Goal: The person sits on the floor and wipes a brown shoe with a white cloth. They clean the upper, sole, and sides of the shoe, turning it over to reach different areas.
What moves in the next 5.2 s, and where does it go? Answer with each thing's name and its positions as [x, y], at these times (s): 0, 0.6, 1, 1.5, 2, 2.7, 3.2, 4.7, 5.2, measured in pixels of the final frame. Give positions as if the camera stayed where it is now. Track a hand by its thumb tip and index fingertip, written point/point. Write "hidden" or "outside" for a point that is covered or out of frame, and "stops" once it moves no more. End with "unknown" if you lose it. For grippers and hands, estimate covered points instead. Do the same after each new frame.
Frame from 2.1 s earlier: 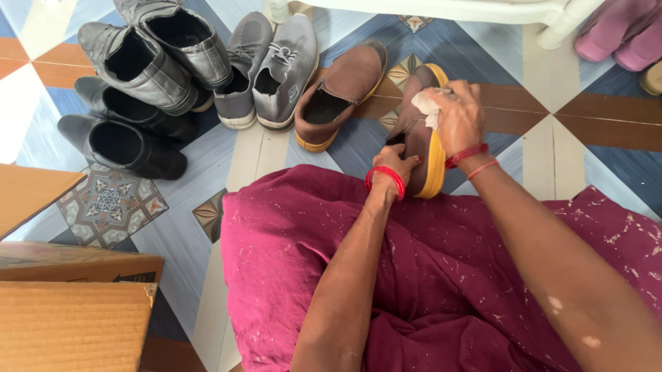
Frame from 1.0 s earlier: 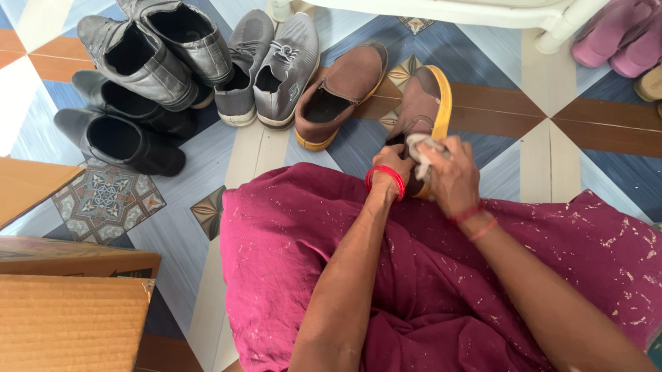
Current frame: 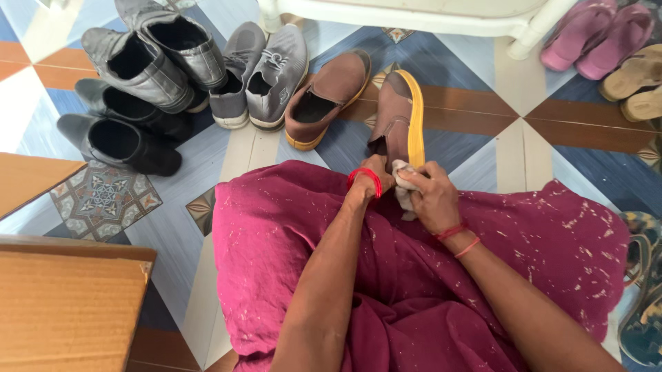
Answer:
brown slip-on shoe with yellow sole: [398, 126] [408, 135] [399, 131] [410, 135] [422, 116] [415, 121] [392, 116] [401, 147] [400, 150]
white cloth: [404, 186] [438, 155] [423, 141] [426, 131] [419, 138] [434, 126] [429, 196] [408, 110] [404, 106]
left hand: [397, 179]/[386, 172] [420, 130]/[433, 130] [412, 129]/[425, 127] [403, 111]/[410, 109] [388, 101]/[401, 99] [398, 102]/[405, 101] [419, 152]/[404, 142] [371, 152]/[369, 151] [371, 150]/[370, 148]
right hand: [415, 186]/[402, 171] [443, 162]/[442, 140] [431, 139]/[422, 122] [435, 128]/[430, 107] [424, 155]/[415, 142] [434, 136]/[431, 124] [440, 202]/[432, 189] [410, 107]/[404, 103] [413, 109]/[400, 103]

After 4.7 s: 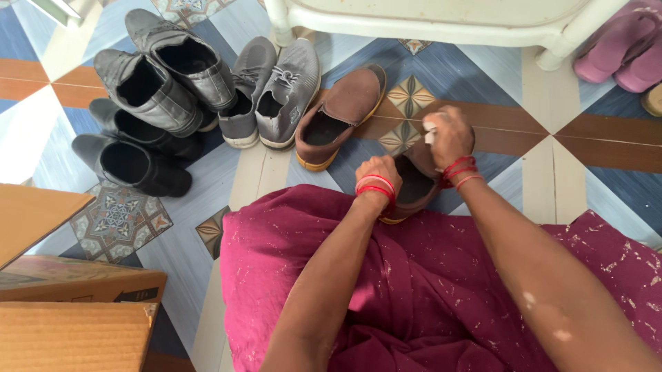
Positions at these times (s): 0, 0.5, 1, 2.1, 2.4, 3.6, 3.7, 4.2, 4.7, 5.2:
white cloth: [430, 131] [426, 127] [406, 142] [454, 122] [414, 143] [457, 136] [449, 123] [418, 151] [419, 127] [419, 126]
right hand: [433, 128]/[426, 123] [436, 130]/[422, 124] [419, 148]/[403, 143] [454, 132]/[444, 119] [425, 152]/[407, 147] [461, 135]/[466, 117] [451, 132]/[459, 109] [422, 164]/[412, 149] [421, 136]/[416, 123] [424, 130]/[417, 120]

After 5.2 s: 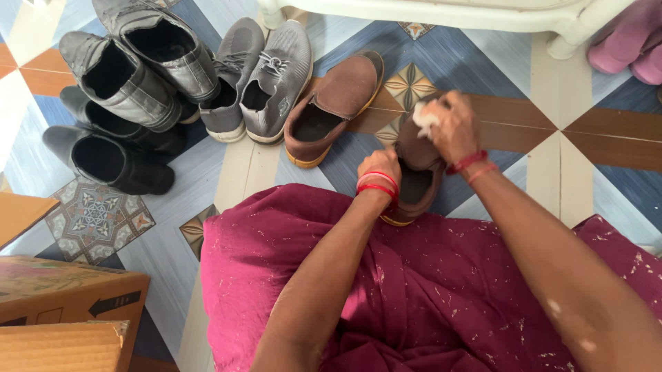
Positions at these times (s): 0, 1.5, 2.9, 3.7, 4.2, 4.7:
brown slip-on shoe with yellow sole: [418, 160] [417, 159] [418, 162] [418, 163] [418, 161] [448, 147]
white cloth: [425, 118] [423, 123] [417, 142] [417, 134] [425, 133] [458, 139]
left hand: [389, 161]/[389, 160] [389, 160]/[388, 160] [389, 160]/[389, 159] [389, 160]/[389, 159] [389, 157]/[389, 157] [417, 150]/[414, 142]
right hand: [431, 122]/[423, 111] [426, 122]/[420, 119] [423, 142]/[411, 136] [425, 135]/[413, 128] [431, 137]/[419, 132] [463, 136]/[451, 140]

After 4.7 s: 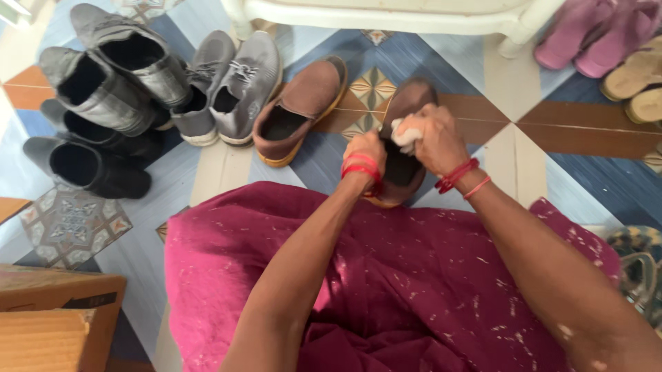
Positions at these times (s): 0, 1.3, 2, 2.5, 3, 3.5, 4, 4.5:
brown slip-on shoe with yellow sole: [405, 145] [452, 137] [452, 137] [468, 133] stops
brown slip-on shoe with yellow sole: [300, 110] [292, 106] [363, 142] [371, 145] [374, 155] stops
white cloth: [405, 134] [451, 121] [447, 117] [378, 108] [367, 116] [357, 125] [362, 101] [358, 107]
left hand: [378, 149]/[375, 142] [285, 128]/[280, 122] [382, 164]/[378, 163] [354, 161]/[345, 122] [351, 149]/[347, 120] [354, 148]/[341, 120] stops
right hand: [410, 131]/[399, 135] [458, 125]/[450, 114] [453, 123]/[445, 114] [387, 115]/[376, 98] [373, 116]/[363, 107] [366, 131]/[354, 122] [368, 108]/[356, 99] [366, 114]/[352, 104]

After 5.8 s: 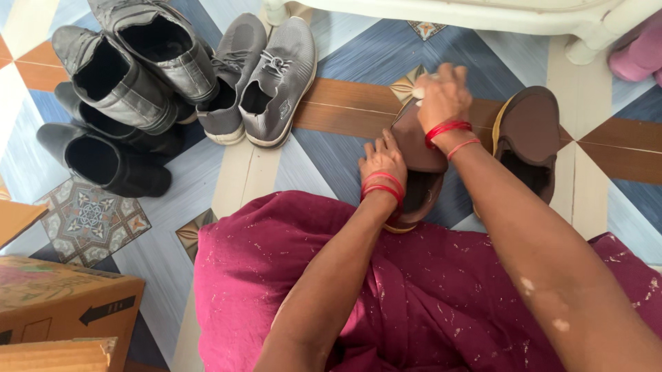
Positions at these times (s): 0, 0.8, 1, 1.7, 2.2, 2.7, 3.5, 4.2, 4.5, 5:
brown slip-on shoe with yellow sole: [418, 157] [418, 159] [416, 157] [422, 154] [413, 147] [401, 145] [412, 148] stops
white cloth: [419, 92] [442, 100] [444, 109] [449, 182] [471, 172] [420, 148] [413, 129] [413, 130] [400, 151] [414, 117]
left hand: [392, 162]/[382, 130] [394, 157]/[384, 130] [394, 167]/[382, 132] [429, 171]/[420, 160] [432, 190]/[422, 178] [407, 157]/[410, 159] [383, 138]/[391, 157] [373, 132]/[383, 159] [367, 128]/[380, 159] [380, 132]/[383, 161]
right hand: [425, 100]/[418, 90] [449, 100]/[444, 86] [442, 117]/[456, 102] [453, 172]/[449, 171] [470, 175]/[476, 154] [427, 157]/[420, 135] [418, 132]/[406, 112] [422, 135]/[405, 117] [409, 161]/[390, 145] [423, 125]/[405, 106]

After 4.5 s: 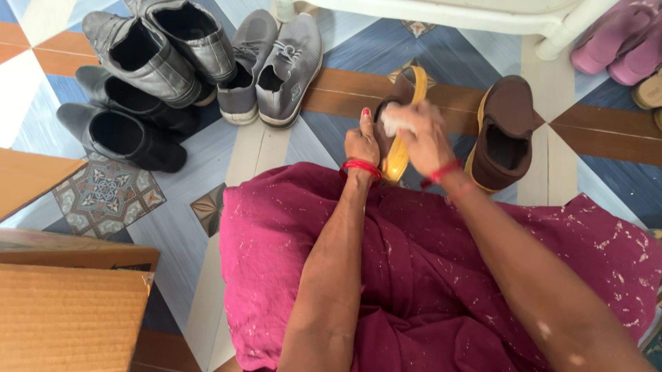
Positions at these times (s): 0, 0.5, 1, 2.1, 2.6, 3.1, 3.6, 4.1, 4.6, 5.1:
brown slip-on shoe with yellow sole: [399, 126] [400, 126] [399, 124] [415, 130] [433, 144] [446, 133] [423, 129] [406, 116] [382, 121] [383, 122]
white cloth: [395, 121] [406, 96] [400, 114] [435, 122] [468, 131] [467, 155] [459, 109] [452, 147] [458, 154] [393, 113]
left hand: [366, 108]/[375, 139] [376, 113]/[377, 142] [376, 111]/[376, 139] [417, 119]/[429, 118] [437, 120]/[451, 112] [417, 106]/[436, 101] [403, 99]/[412, 93] [382, 101]/[401, 103] [346, 107]/[349, 106] [355, 116]/[359, 111]
right hand: [403, 130]/[387, 115] [413, 103]/[399, 86] [408, 124]/[393, 112] [443, 130]/[426, 111] [468, 126]/[470, 109] [464, 170]/[467, 151] [469, 119]/[471, 99] [444, 161]/[464, 140] [465, 149]/[476, 134] [400, 129]/[395, 100]

